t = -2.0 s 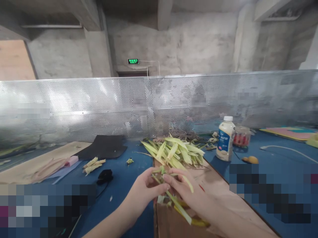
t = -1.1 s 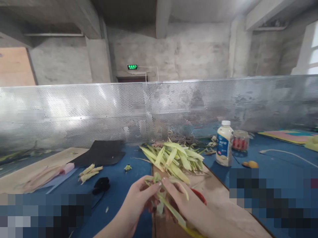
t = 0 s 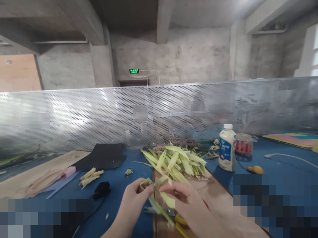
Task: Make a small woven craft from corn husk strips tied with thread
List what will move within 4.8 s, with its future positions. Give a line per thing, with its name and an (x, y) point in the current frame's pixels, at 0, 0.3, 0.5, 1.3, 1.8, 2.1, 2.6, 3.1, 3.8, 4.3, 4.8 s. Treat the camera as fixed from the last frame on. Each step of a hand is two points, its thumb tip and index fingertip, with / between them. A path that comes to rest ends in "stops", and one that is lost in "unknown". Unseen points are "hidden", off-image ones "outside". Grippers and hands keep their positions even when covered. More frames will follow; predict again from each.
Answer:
woven corn husk piece: (151, 187) (154, 185) (155, 185) (161, 191) (161, 191) (161, 191) (162, 194) (159, 191) (159, 192) (159, 194) (157, 197)
left hand: (156, 184)/(149, 194) (161, 188)/(158, 194) (160, 187)/(158, 194) (162, 194)/(165, 190) (164, 196)/(166, 189) (165, 199)/(163, 187) (169, 204)/(170, 194) (167, 198)/(163, 176) (166, 199)/(164, 182) (169, 203)/(166, 184) (170, 207)/(166, 185)
right hand: (164, 195)/(159, 193) (167, 187)/(165, 191) (169, 180)/(166, 184) (168, 185)/(163, 184) (168, 183)/(162, 182) (166, 183)/(161, 175) (164, 185)/(159, 177) (165, 185)/(160, 173) (175, 171)/(171, 163) (165, 190)/(164, 191) (168, 193)/(164, 197)

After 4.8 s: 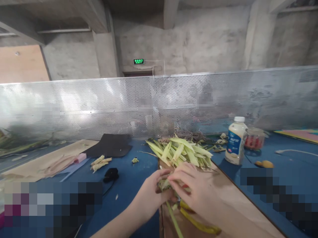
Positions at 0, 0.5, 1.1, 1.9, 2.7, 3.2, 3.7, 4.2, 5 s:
woven corn husk piece: (164, 184) (163, 185) (164, 183) (166, 189) (171, 185) (172, 178) (172, 173) (174, 162) (171, 175)
left hand: (176, 193)/(172, 173) (175, 197)/(173, 174) (174, 195)/(171, 172) (174, 199)/(178, 180) (172, 194)/(175, 172) (163, 186)/(169, 166) (163, 173)/(166, 170) (160, 171)/(162, 169) (151, 169)/(160, 159)
right hand: (175, 181)/(171, 184) (173, 188)/(170, 191) (172, 190)/(171, 193) (168, 188)/(166, 194) (184, 200)/(167, 162) (185, 175)/(174, 156) (189, 173)/(176, 154) (195, 162)/(186, 144) (188, 169)/(177, 153)

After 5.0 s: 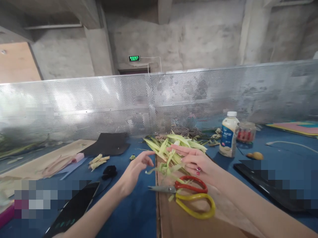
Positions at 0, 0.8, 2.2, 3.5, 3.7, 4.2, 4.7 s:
woven corn husk piece: (166, 169) (168, 191) (153, 171) (153, 169) (151, 169) (157, 179) (167, 185)
left hand: (147, 165)/(156, 155) (169, 179)/(165, 192) (151, 156)/(153, 169) (145, 155)/(147, 164) (141, 154)/(143, 164) (147, 157)/(149, 170) (168, 174)/(163, 181)
right hand: (182, 163)/(171, 148) (174, 168)/(170, 145) (167, 183)/(162, 180) (169, 178)/(161, 173) (169, 178)/(161, 171) (166, 168)/(163, 184) (166, 171)/(169, 176)

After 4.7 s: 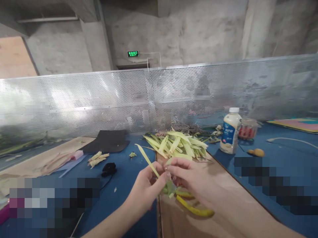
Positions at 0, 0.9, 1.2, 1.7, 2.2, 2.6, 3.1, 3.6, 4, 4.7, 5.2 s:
woven corn husk piece: (168, 183) (170, 181) (163, 174) (161, 175) (163, 177) (162, 175) (163, 175) (164, 175) (163, 174) (163, 171) (163, 170)
left hand: (168, 171)/(163, 178) (172, 175)/(175, 187) (163, 163)/(164, 175) (158, 160)/(162, 174) (159, 162)/(158, 176) (156, 161)/(156, 175) (154, 160)/(156, 174) (162, 165)/(163, 175) (160, 163)/(163, 173) (160, 162)/(162, 171) (165, 171)/(166, 175)
right hand: (167, 169)/(169, 173) (172, 160)/(172, 163) (171, 160)/(171, 171) (164, 180)/(158, 170) (161, 181)/(159, 171) (164, 180)/(162, 177) (165, 180)/(164, 173) (164, 180)/(161, 176) (166, 182)/(160, 171) (172, 178)/(167, 177) (173, 179)/(171, 183)

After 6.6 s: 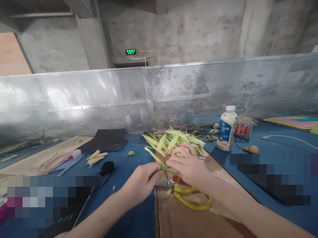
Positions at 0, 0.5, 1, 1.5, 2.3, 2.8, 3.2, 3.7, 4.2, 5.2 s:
woven corn husk piece: (164, 168) (164, 165) (165, 160) (157, 162) (155, 163) (153, 162) (157, 170) (161, 168) (160, 171) (161, 165)
left hand: (162, 171)/(159, 182) (158, 172)/(165, 174) (161, 162)/(161, 176) (153, 155)/(155, 159) (151, 153)/(148, 160) (148, 151)/(146, 160) (157, 158)/(153, 166) (158, 160)/(157, 164) (155, 158)/(157, 160) (156, 166)/(156, 168)
right hand: (172, 164)/(166, 167) (174, 163)/(171, 165) (177, 160)/(172, 161) (167, 170)/(166, 167) (169, 174)/(173, 181) (170, 174)/(172, 180) (162, 180)/(161, 173) (161, 172)/(164, 176) (165, 170)/(157, 171) (171, 166)/(165, 168)

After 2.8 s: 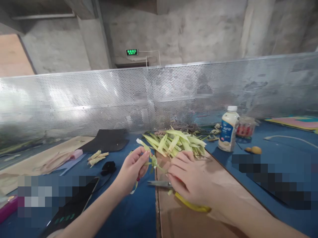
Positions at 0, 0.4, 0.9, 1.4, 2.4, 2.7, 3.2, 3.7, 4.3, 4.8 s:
woven corn husk piece: (154, 162) (159, 170) (162, 168) (161, 172) (162, 166) (162, 165) (164, 158) (163, 157) (166, 169) (167, 170)
left hand: (149, 152)/(147, 160) (158, 158)/(154, 166) (159, 161)/(159, 164) (156, 159)/(158, 161) (157, 166)/(157, 169) (157, 165)/(158, 167) (165, 165)/(165, 170) (160, 160)/(161, 166) (163, 171)/(161, 177) (162, 170)/(161, 175)
right hand: (171, 175)/(174, 181) (163, 181)/(162, 174) (162, 172)/(165, 177) (166, 170)/(158, 171) (172, 166)/(166, 168) (172, 165)/(166, 167) (173, 162)/(169, 163) (170, 166)/(165, 165) (164, 172)/(162, 169) (169, 172)/(166, 171)

